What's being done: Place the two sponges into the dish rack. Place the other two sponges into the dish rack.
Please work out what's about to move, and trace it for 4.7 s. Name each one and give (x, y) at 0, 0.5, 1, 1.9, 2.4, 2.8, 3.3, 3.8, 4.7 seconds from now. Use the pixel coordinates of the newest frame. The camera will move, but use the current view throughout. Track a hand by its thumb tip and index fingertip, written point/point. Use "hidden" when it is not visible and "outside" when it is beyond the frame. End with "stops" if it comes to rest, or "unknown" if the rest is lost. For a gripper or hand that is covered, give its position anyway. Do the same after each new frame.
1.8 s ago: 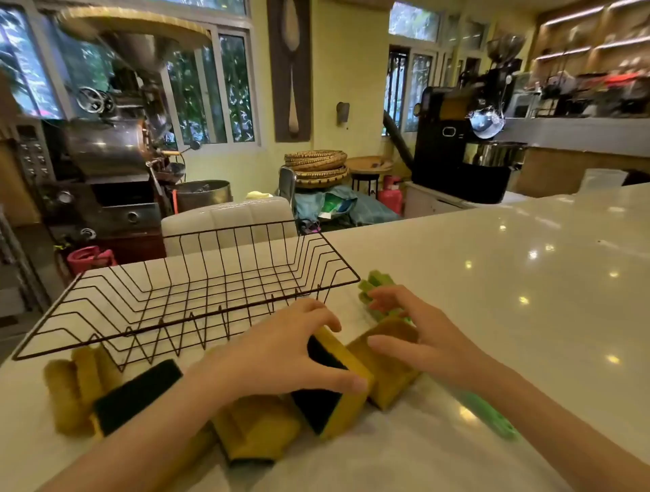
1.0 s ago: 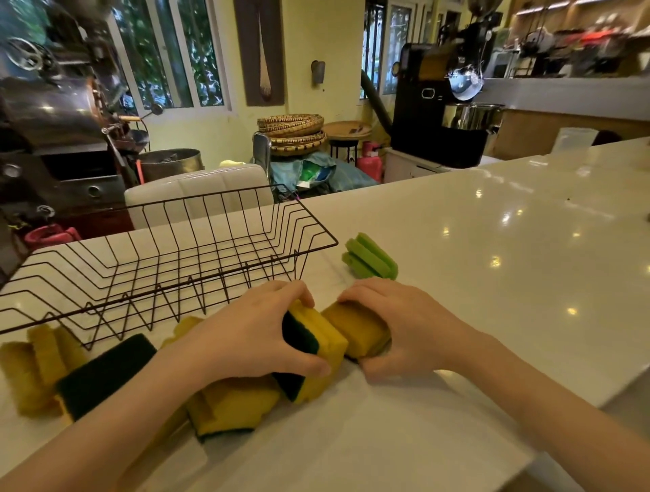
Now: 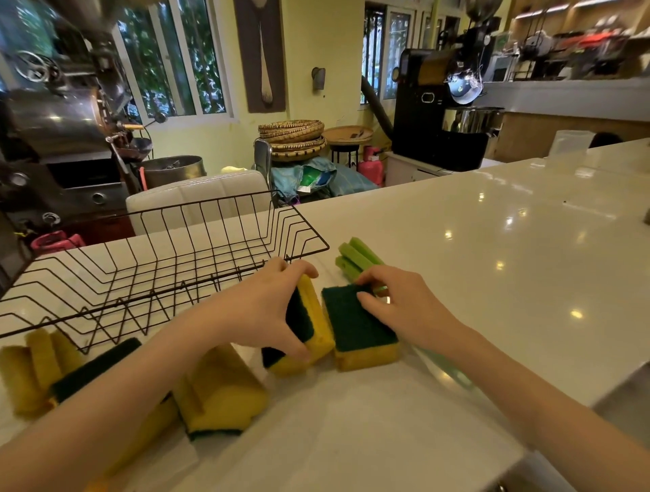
yellow sponge with green scouring pad: (302, 327) (288, 330) (293, 328) (211, 231) (210, 252) (216, 252) (215, 252) (205, 250) (205, 250)
yellow sponge with green scouring pad: (360, 326) (359, 328) (357, 318) (262, 204) (249, 227) (250, 238) stops
yellow sponge with dark green scouring pad: (107, 385) (107, 385) (107, 385) (107, 385) (107, 385) (107, 385) (107, 385) (107, 385) (131, 400)
yellow sponge with green scouring pad: (218, 391) (218, 391) (218, 391) (218, 391) (218, 391) (218, 391) (218, 391) (218, 391) (240, 370)
left hand: (316, 356)/(325, 272) (308, 355)/(322, 272) (312, 342)/(320, 286) (223, 236)/(225, 201) (221, 259)/(224, 223) (229, 258)/(228, 228) (226, 261)/(229, 232) (195, 259)/(209, 215) (168, 427)/(156, 338)
right hand: (354, 290)/(349, 277) (334, 319)/(332, 296) (368, 340)/(332, 293) (269, 219)/(245, 187) (259, 240)/(236, 213) (257, 250)/(237, 225) (255, 256)/(236, 229) (198, 263)/(182, 213) (194, 441)/(127, 353)

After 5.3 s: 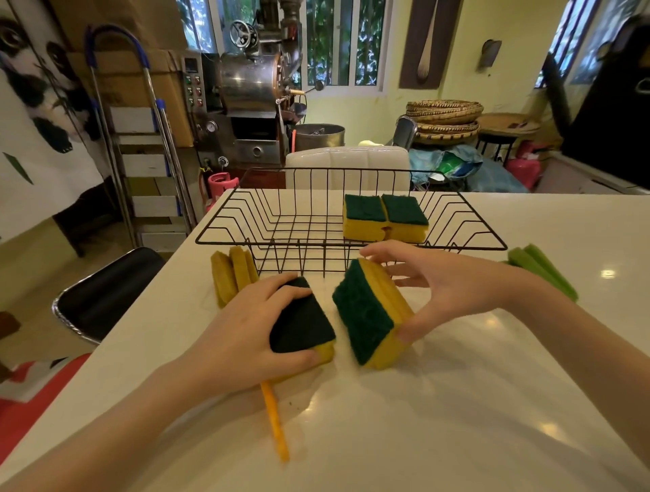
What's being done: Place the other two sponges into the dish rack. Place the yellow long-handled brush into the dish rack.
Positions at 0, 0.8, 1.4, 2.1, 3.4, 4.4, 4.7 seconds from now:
yellow sponge with dark green scouring pad: (302, 327) (314, 331) (325, 320) (298, 184) (282, 219) (285, 210) (285, 210)
yellow sponge with green scouring pad: (372, 312) (387, 321) (394, 309) (352, 175) (323, 218) stops
yellow long-handled sponge brush: (237, 286) (237, 286) (237, 286) (237, 286) (237, 286) (237, 286) (251, 315)
left hand: (326, 361)/(322, 283) (337, 376)/(333, 305) (339, 352)/(347, 288) (303, 197)/(314, 158) (286, 230)/(298, 203) (231, 293)/(257, 269) (224, 327)/(263, 278)
right hand: (391, 342)/(354, 255) (386, 349)/(358, 284) (396, 337)/(369, 280) (349, 184)/(338, 149) (318, 225)/(312, 200) (271, 288)/(265, 239) (224, 364)/(243, 309)

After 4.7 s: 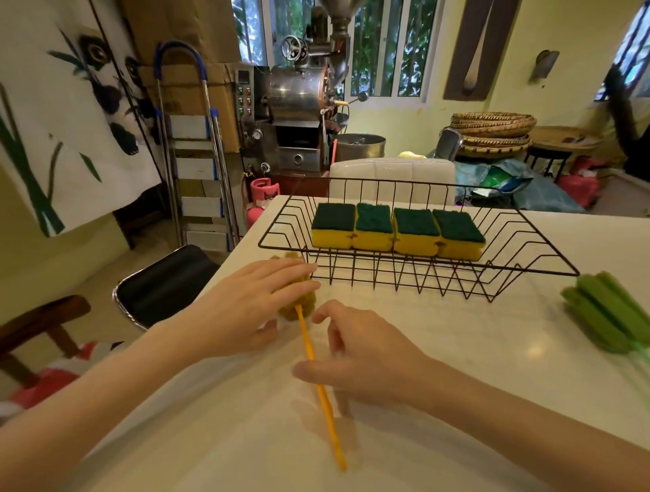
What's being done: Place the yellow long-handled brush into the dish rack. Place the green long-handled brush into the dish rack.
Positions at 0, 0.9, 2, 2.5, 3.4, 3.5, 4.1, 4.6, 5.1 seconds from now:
yellow long-handled sponge brush: (303, 321) (326, 298) (364, 242) (365, 250) (395, 244) stops
green long-handled sponge brush: (630, 340) (630, 340) (630, 340) (630, 340) (630, 340) (630, 340) outside outside (542, 202)
left hand: (279, 330)/(319, 286) (302, 305)/(329, 269) (352, 246)/(357, 226) (350, 254)/(357, 236) (587, 304)/(637, 240) (621, 332)/outside (604, 326)/outside (648, 259)/outside (478, 206)/(514, 165)
right hand: (285, 366)/(300, 314) (381, 320)/(353, 304) (406, 244)/(399, 251) (407, 253)/(396, 259) (592, 262)/(598, 205) (630, 290)/(637, 235) outside outside (551, 242)/(545, 227)

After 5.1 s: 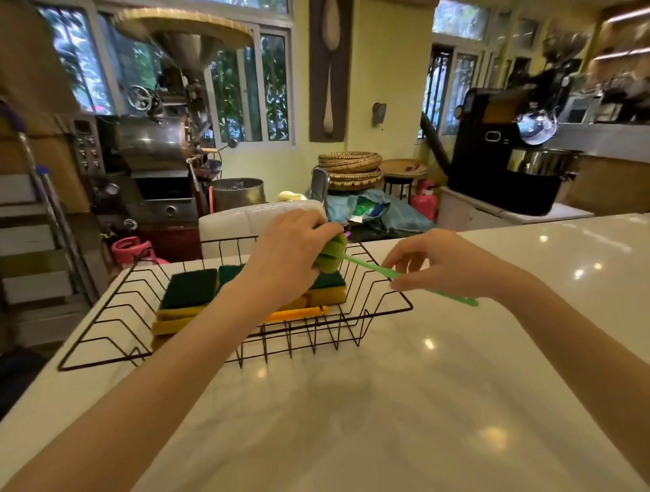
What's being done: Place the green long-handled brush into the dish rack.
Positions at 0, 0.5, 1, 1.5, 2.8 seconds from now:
green long-handled sponge brush: (357, 262) (256, 272) (258, 207) (297, 223) (302, 331)
left hand: (322, 261)/(341, 220) (218, 280)/(233, 235) (204, 226)/(142, 157) (232, 274)/(244, 266) (238, 323)/(237, 348)
right hand: (384, 286)/(377, 273) (280, 286)/(274, 277) (270, 243)/(265, 234) (245, 252)/(246, 251) (317, 334)/(307, 311)

